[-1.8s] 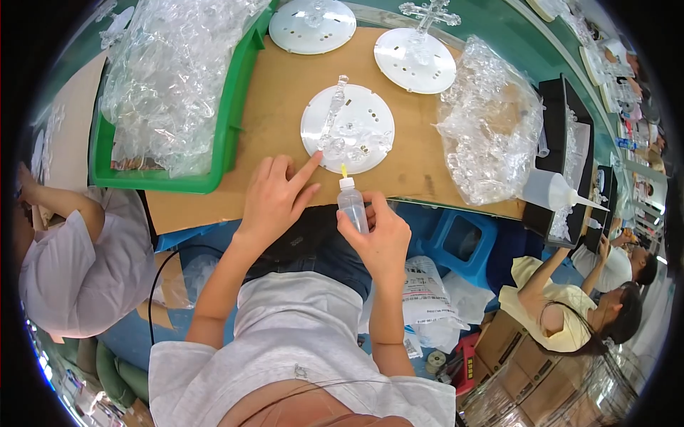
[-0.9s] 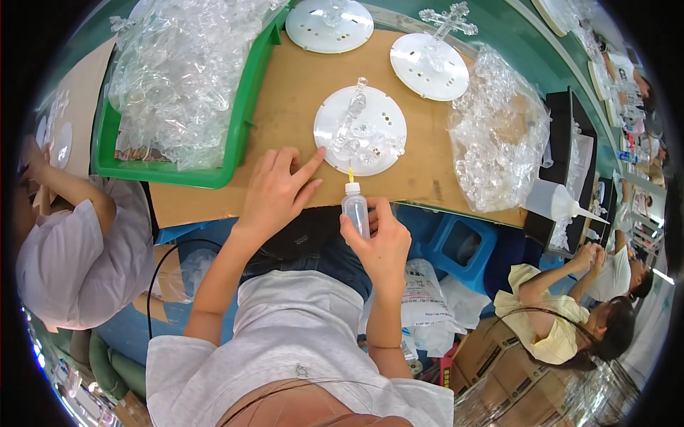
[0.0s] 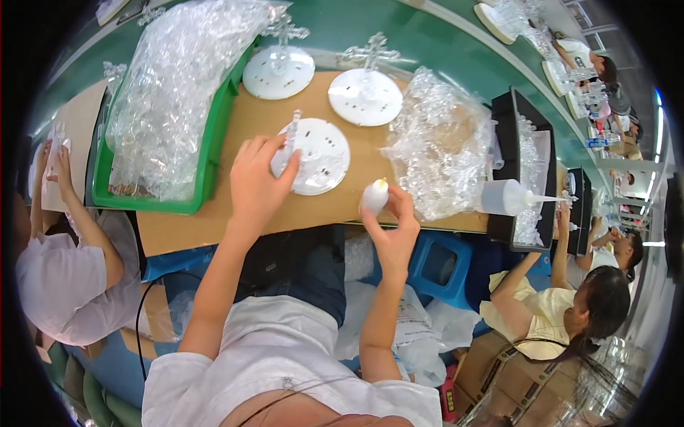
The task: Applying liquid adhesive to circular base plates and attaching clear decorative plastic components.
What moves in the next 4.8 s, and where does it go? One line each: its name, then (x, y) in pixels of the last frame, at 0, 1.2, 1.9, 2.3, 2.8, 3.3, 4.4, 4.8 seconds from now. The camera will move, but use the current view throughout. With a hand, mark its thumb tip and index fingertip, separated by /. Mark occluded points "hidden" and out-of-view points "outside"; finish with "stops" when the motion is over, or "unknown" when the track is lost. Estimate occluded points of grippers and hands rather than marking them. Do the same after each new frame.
small glue bottle with yellow needle tip: (374, 197) (396, 177) stops
white round base plate with clear cross: (310, 156) outside hidden hidden hidden hidden hidden hidden
white round base plate with clear cross: (366, 97) (375, 105) (323, 134) (304, 135) (304, 135) (312, 141) (305, 150) (289, 152)
small clear plastic ornament: hidden hidden hidden hidden (323, 184) (342, 153) (332, 168) (281, 156)
left hand: (295, 154)/(283, 137) outside (189, 144)/(188, 123) (128, 155)/(127, 147) (288, 203)/(276, 167) (300, 149)/(290, 136) (306, 197)/(300, 163) (268, 176)/(259, 158)
right hand: (366, 208)/(387, 187) (402, 77)/(401, 61) (370, 109)/(366, 84) (375, 148)/(367, 114) (317, 190)/(322, 174) (339, 151)/(342, 146) (320, 171)/(327, 163) (268, 161)/(288, 150)

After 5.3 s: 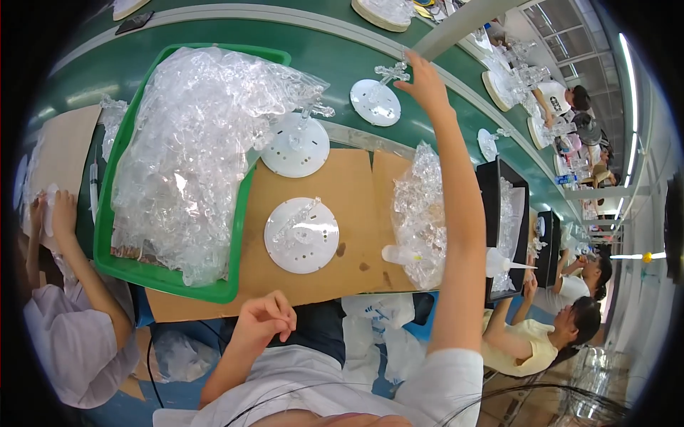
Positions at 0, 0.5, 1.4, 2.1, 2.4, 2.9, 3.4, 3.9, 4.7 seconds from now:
small glue bottle with yellow needle tip: (399, 254) (399, 254) (399, 254) (399, 254) (399, 254) (399, 254) (399, 254) (376, 270) (336, 296)
white round base plate with clear cross: (375, 102) (360, 182) (354, 185) stops
small clear plastic ornament: hidden hidden (446, 208) (306, 260) (310, 240) (304, 245) (317, 242) stops
left hand: (289, 317)/(286, 316) (278, 278)/(277, 322) (272, 320)/(290, 312) (295, 272)/(298, 262) (284, 284)/(280, 262) (286, 285)/(286, 261) (298, 296)/(302, 272) (307, 286)/(313, 256) (307, 287)/(314, 256)
right hand: (401, 71)/(413, 49) (390, 148)/(388, 136) (441, 222)/(448, 206) (316, 274)/(318, 259) (315, 253)/(314, 249) (308, 260)/(308, 250) (364, 270)/(389, 257) (366, 275)/(386, 263) (329, 298)/(342, 285)

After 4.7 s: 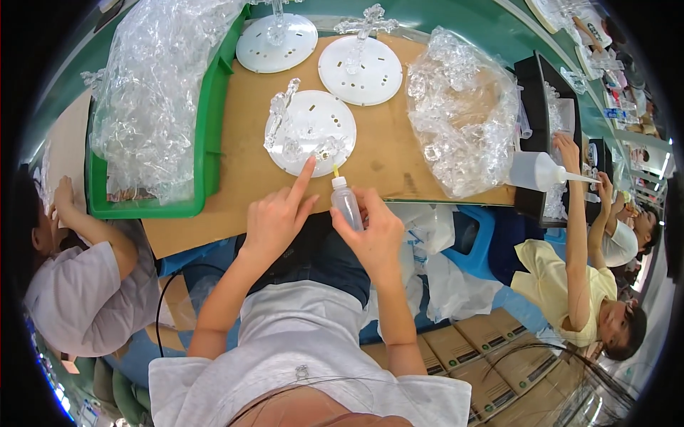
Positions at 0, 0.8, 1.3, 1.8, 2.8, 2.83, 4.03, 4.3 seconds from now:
small glue bottle with yellow needle tip: (346, 207) (345, 213) (336, 216) (338, 215) (349, 235) (347, 234) (418, 144) (421, 153)
white round base plate with clear cross: (310, 132) (311, 133) (324, 138) (325, 138) (341, 147) (340, 147) (326, 153) (295, 69)
small clear plastic ornament: (291, 144) (292, 147) (309, 155) (310, 157) (346, 169) (345, 170) hidden hidden
small clear plastic ornament: (330, 147) (332, 146) (347, 145) (350, 144) (367, 144) (367, 144) hidden hidden
left hand: (313, 198)/(314, 158) (292, 200)/(287, 165) (297, 199)/(301, 165) (289, 193)/(290, 160) (306, 198)/(313, 169) (306, 198)/(312, 168) (298, 148)/(285, 160) (249, 26)/(246, 39)
right hand: (338, 209)/(355, 194) (334, 219)/(352, 202) (327, 221)/(343, 204) (330, 221)/(347, 204) (343, 235)/(359, 221) (342, 235)/(358, 220) (402, 150)/(434, 133) (409, 180)/(442, 153)

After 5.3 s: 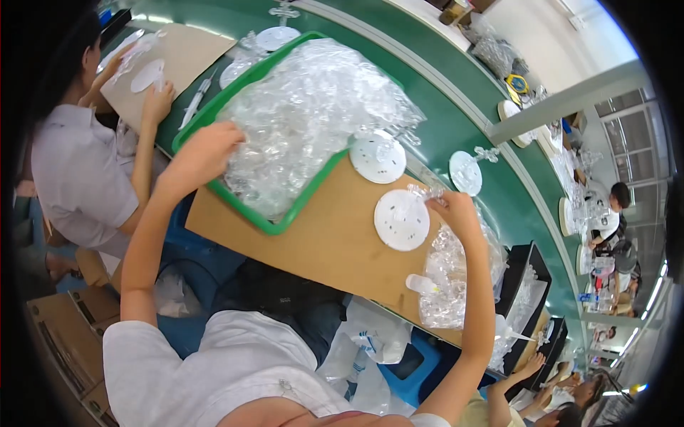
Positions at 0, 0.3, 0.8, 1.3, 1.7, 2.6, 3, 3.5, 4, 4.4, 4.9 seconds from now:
white round base plate with clear cross: (402, 220) (385, 227) (385, 227) (390, 229) (382, 232) (380, 234) (379, 238) (378, 246) (364, 226) (355, 220) (348, 220)
white round base plate with clear cross: (465, 173) (465, 173) (465, 173) (465, 173) (465, 173) (465, 173) (465, 173) (465, 173) (465, 173) (465, 173) (438, 122)
small clear plastic ornament: hidden (275, 146) (358, 267) (391, 244) (393, 249) (409, 247) (403, 250) (400, 249) (375, 233) (359, 223) (352, 221)
left hand: (241, 147)/(246, 138) (275, 161)/(277, 139) (341, 278)/(349, 247) (370, 228)/(368, 206) (368, 238)/(361, 217) (366, 247)/(371, 215) (361, 253)/(369, 218) (361, 256)/(373, 223) (367, 230)/(368, 214) (354, 220)/(354, 208) (345, 218)/(343, 207)
right hand: (429, 205)/(435, 200) (425, 230)/(431, 212) (350, 267)/(362, 253) (399, 240)/(395, 238) (400, 246)/(397, 244) (401, 246)/(409, 245) (405, 256)/(409, 246) (397, 253)/(403, 243) (384, 236)/(390, 225) (454, 140)/(460, 122) (468, 123)/(474, 116)

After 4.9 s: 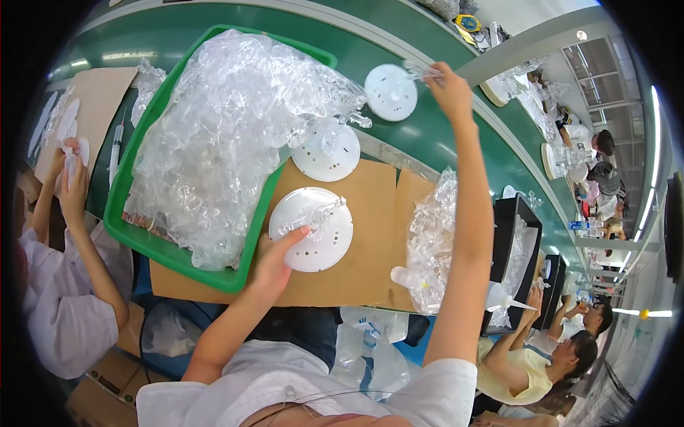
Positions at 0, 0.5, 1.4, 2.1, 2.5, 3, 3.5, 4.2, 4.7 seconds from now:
white round base plate with clear cross: (311, 230) (312, 247) (311, 247) (315, 248) (315, 246) (322, 248) stops
white round base plate with clear cross: (390, 93) (390, 194) (387, 189) stops
small clear plastic ornament: (315, 231) (315, 249) (311, 246) (315, 247) (323, 248) (332, 249) (334, 246) (334, 243) (346, 243)
left hand: (306, 232)/(302, 215) (307, 248)/(304, 230) (299, 247)/(276, 224) (295, 266)/(294, 245) (298, 269)/(296, 246) (296, 266)/(306, 248) (296, 275)/(304, 262) (309, 273)/(294, 238) (309, 273)/(301, 234)
right hand: (426, 79)/(431, 70) (425, 167)/(430, 150) (375, 261)/(397, 254) (385, 292)/(415, 289) (312, 254)/(324, 236) (332, 265)/(334, 247) (346, 254)/(335, 242) (338, 260)/(340, 254) (344, 254)/(350, 247)

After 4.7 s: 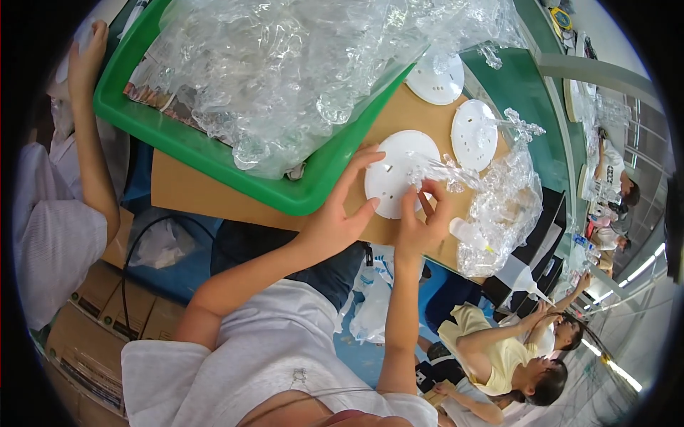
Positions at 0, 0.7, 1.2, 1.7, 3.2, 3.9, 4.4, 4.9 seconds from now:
small glue bottle with yellow needle tip: (466, 232) hidden hidden hidden (459, 222) (434, 263) stops
white round base plate with clear cross: (403, 174) (415, 182) (414, 182) (416, 185) (432, 189) (440, 194) stops
small clear plastic ornament: (418, 176) (428, 182) (428, 182) (429, 185) (448, 189) (457, 199) (459, 202) (455, 198)
left hand: (375, 202)/(380, 152) (403, 210)/(407, 154) (405, 211)/(408, 154) (409, 218)/(412, 161) (412, 212)/(404, 147) (424, 239)/(407, 151) (424, 244)/(408, 151) (417, 235)/(401, 150)
right hand: (412, 188)/(421, 182) (423, 197)/(437, 192) (420, 196)/(434, 193) (425, 199)/(432, 198) (450, 224)/(469, 232) (424, 277)/(450, 262) (428, 274)/(453, 266) (433, 276)/(452, 267)

